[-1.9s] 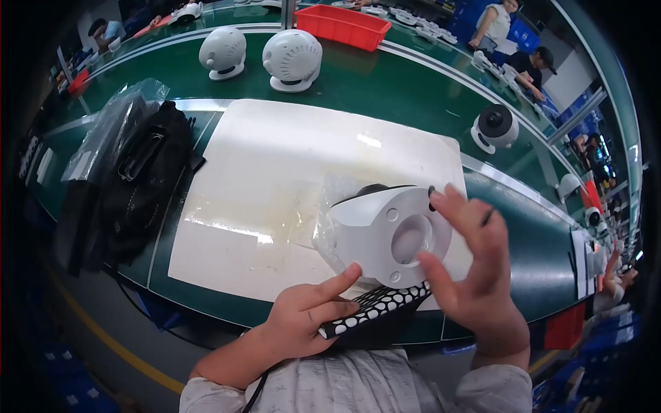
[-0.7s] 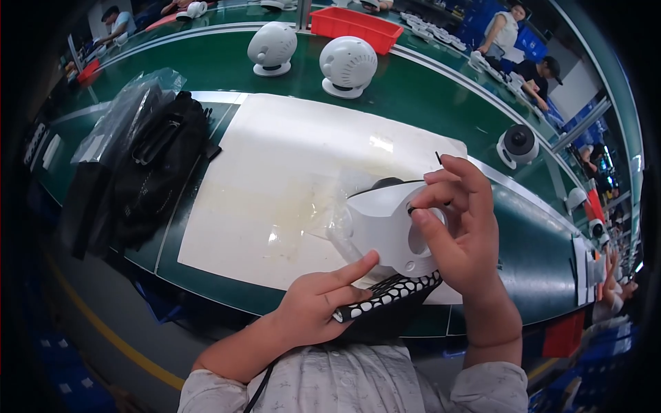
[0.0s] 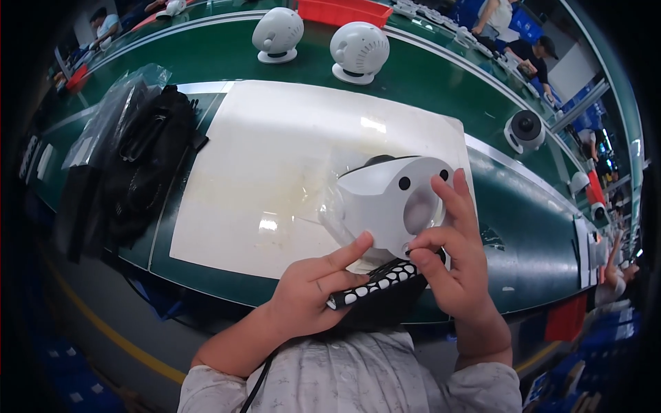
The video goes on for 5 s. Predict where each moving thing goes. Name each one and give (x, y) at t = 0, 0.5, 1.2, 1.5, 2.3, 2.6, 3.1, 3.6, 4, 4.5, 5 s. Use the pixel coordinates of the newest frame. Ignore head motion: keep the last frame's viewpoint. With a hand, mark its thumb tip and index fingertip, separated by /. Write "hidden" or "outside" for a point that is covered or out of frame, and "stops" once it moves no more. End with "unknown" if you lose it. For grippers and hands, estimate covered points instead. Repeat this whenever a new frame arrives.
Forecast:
small white desk fan with black front: (393, 204) (370, 190) (348, 180) (327, 172) (348, 119) (453, 71) (446, 79) stops
small white desk fan with black front: (359, 51) (359, 51) (359, 51) (359, 51) (359, 51) (359, 51) (395, 39) (303, 95) (302, 139) stops
black sheet of adhesive rubber foot pads: (380, 296) (363, 281) (329, 267) (325, 257) (293, 235) (291, 234) (290, 220) (277, 220) (265, 217) (275, 225) (273, 220)
left hand: (352, 293)/(360, 281) (337, 280)/(342, 265) (309, 264)/(313, 249) (295, 257)/(298, 242) (268, 238)/(264, 223) (261, 239)/(263, 221) (259, 225)/(265, 207) (256, 222)/(252, 210) (251, 214)/(249, 201) (256, 224)/(245, 216) (259, 221)/(252, 211)
right hand: (416, 253)/(418, 248) (393, 236)/(395, 228) (348, 262)/(352, 258) (380, 199)/(384, 197) (410, 144)/(413, 131) (457, 106)/(459, 101) (385, 69)/(393, 60) (374, 92)/(366, 89) (296, 221)/(310, 181) (311, 213)/(324, 199) (303, 216)/(301, 209)

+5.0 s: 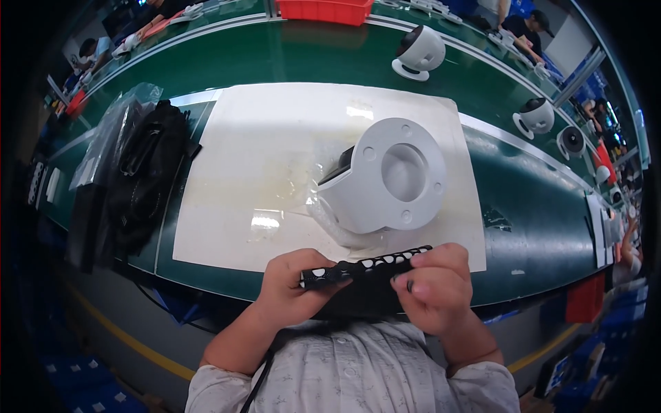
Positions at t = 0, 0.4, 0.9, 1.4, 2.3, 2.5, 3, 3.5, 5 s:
small white desk fan with black front: (381, 180) (381, 180) (368, 192) (357, 191) (350, 185) (355, 187) (356, 182) (354, 176) (310, 196)
black sheet of adhesive rubber foot pads: (366, 286) (380, 286) (378, 278) (365, 274) (361, 272) (365, 272) (365, 269) (357, 260) (323, 255)
left hand: (340, 283)/(332, 275) (348, 286)/(344, 275) (347, 279)/(350, 265) (330, 276)/(337, 264) (326, 270)/(334, 257) (335, 271)/(340, 258) (335, 269)/(342, 254) (329, 263)/(334, 246) (296, 250)/(282, 238)
right hand: (401, 277)/(413, 278) (441, 213)/(492, 158) (411, 164)/(431, 76) (400, 157)/(429, 64) (378, 176)/(383, 121) (359, 180)/(361, 118) (373, 180)/(370, 128) (410, 179)/(410, 173) (479, 120)/(489, 113)

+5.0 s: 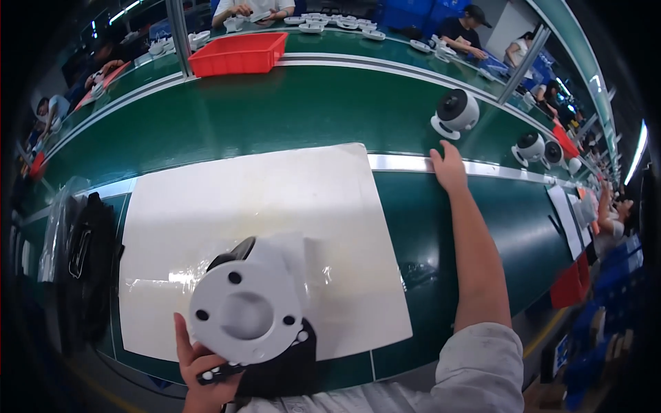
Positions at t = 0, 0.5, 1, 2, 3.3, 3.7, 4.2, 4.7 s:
small white desk fan with black front: (248, 299) (207, 293) (233, 282) (243, 283) (242, 287) (237, 284) (248, 279) (246, 278)
small white desk fan with black front: (455, 113) (451, 113) (408, 196) (385, 229) stops
black sheet of adhesive rubber foot pads: (277, 370) (250, 361) (257, 361) (255, 367) (257, 376) (235, 393) (260, 371) (258, 369)
left hand: (246, 368)/(225, 361) (221, 356)/(200, 348) (231, 355)/(220, 350) (236, 365)/(230, 354) (234, 376)/(227, 365) (232, 380)/(227, 371) (234, 366)/(230, 356) (234, 363)/(228, 352)
right hand: (432, 151)/(442, 140) (439, 138)/(438, 132) (404, 249)/(396, 237) (209, 297)/(206, 297) (240, 359)/(207, 314) (243, 382)/(207, 378) (256, 336)/(231, 296) (256, 345)/(231, 304)

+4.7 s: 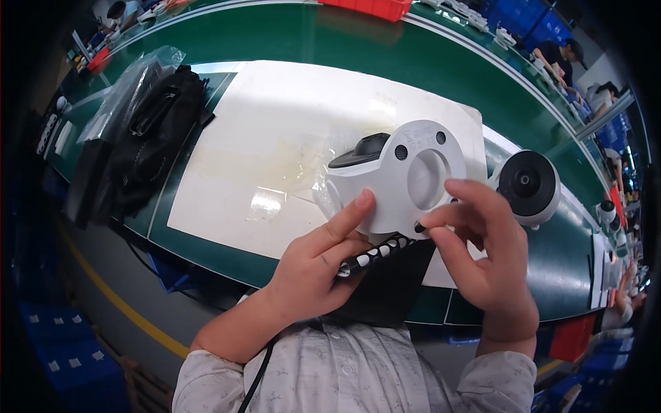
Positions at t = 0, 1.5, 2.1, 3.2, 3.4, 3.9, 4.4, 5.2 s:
small white desk fan with black front: (395, 180) (452, 61) stops
small white desk fan with black front: (526, 187) (526, 187) (508, 190) (387, 186) stops
black sheet of adhesive rubber foot pads: (390, 277) (333, 269) (345, 297) (362, 290) (354, 304) (358, 297) (362, 295) (382, 284)
left hand: (355, 266)/(366, 250) (299, 270)/(290, 257) (307, 301)/(312, 286) (330, 291)/(321, 285) (337, 295)/(334, 284) (336, 297)/(340, 281) (332, 298)/(343, 282) (339, 280)/(352, 266)
right hand: (439, 240)/(450, 186) (447, 178)/(453, 154) (524, 186)/(525, 186) (403, 294)/(426, 274) (376, 300)/(383, 291) (362, 313)/(371, 333) (364, 315)/(367, 319) (449, 210)/(471, 130)

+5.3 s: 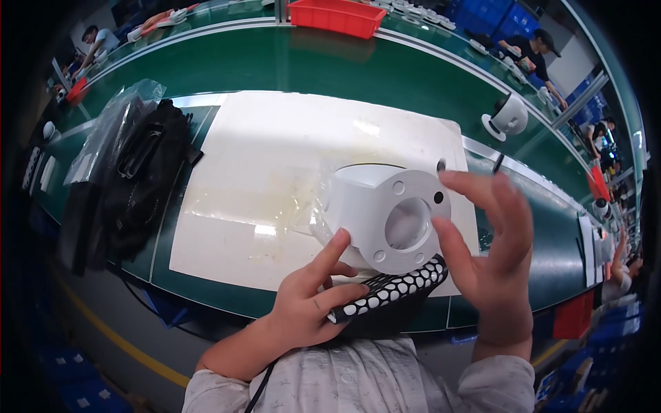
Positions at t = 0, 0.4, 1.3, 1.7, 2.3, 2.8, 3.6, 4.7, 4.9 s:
small white desk fan with black front: (386, 216) (386, 214) (381, 209) (390, 209) (388, 210) (392, 210) (458, 80) (483, 109) (483, 109)
black sheet of adhesive rubber foot pads: (390, 303) (390, 301) (383, 304) (380, 300) (381, 298) (383, 301) (375, 303) (331, 291) (328, 290)
left hand: (349, 305)/(364, 291) (348, 301)/(362, 288) (348, 298)/(365, 283) (358, 296)/(358, 281) (356, 290)/(347, 282) (357, 290)/(349, 282) (343, 306)/(337, 290) (317, 272)/(311, 248) (310, 272)/(306, 251)
right hand: (450, 221)/(477, 163) (423, 192)/(428, 117) (399, 254)/(400, 250) (414, 284)/(405, 263) (429, 263)/(431, 261) (433, 284)/(440, 251) (446, 98)/(445, 93) (457, 199)/(457, 185) (457, 198)/(459, 185)

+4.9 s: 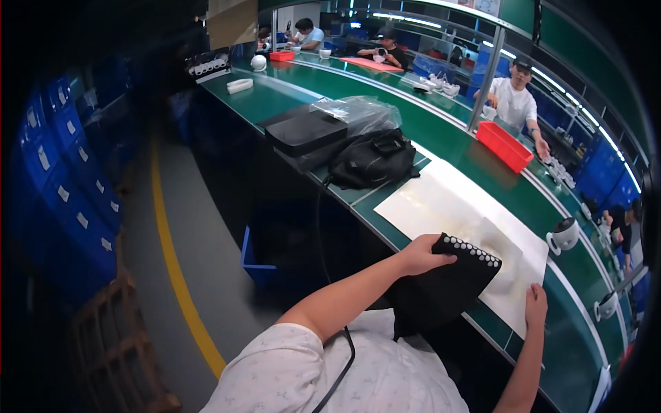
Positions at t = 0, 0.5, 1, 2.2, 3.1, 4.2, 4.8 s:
black sheet of adhesive rubber foot pads: (450, 281) (434, 289) (439, 264) (439, 255) (443, 258) (469, 291) (469, 291)
left hand: (452, 259)/(453, 249) (443, 272)/(444, 262) (467, 237)/(470, 227) (463, 226)/(462, 209) (462, 212)/(466, 193) (244, 342)/(238, 347) (255, 331)/(250, 337)
right hand: (530, 291)/(534, 285) (517, 296)/(522, 289) (497, 260)/(501, 239) (493, 264)/(495, 237) (500, 240)/(506, 232) (538, 366)/(526, 367) (520, 400)/(508, 400)

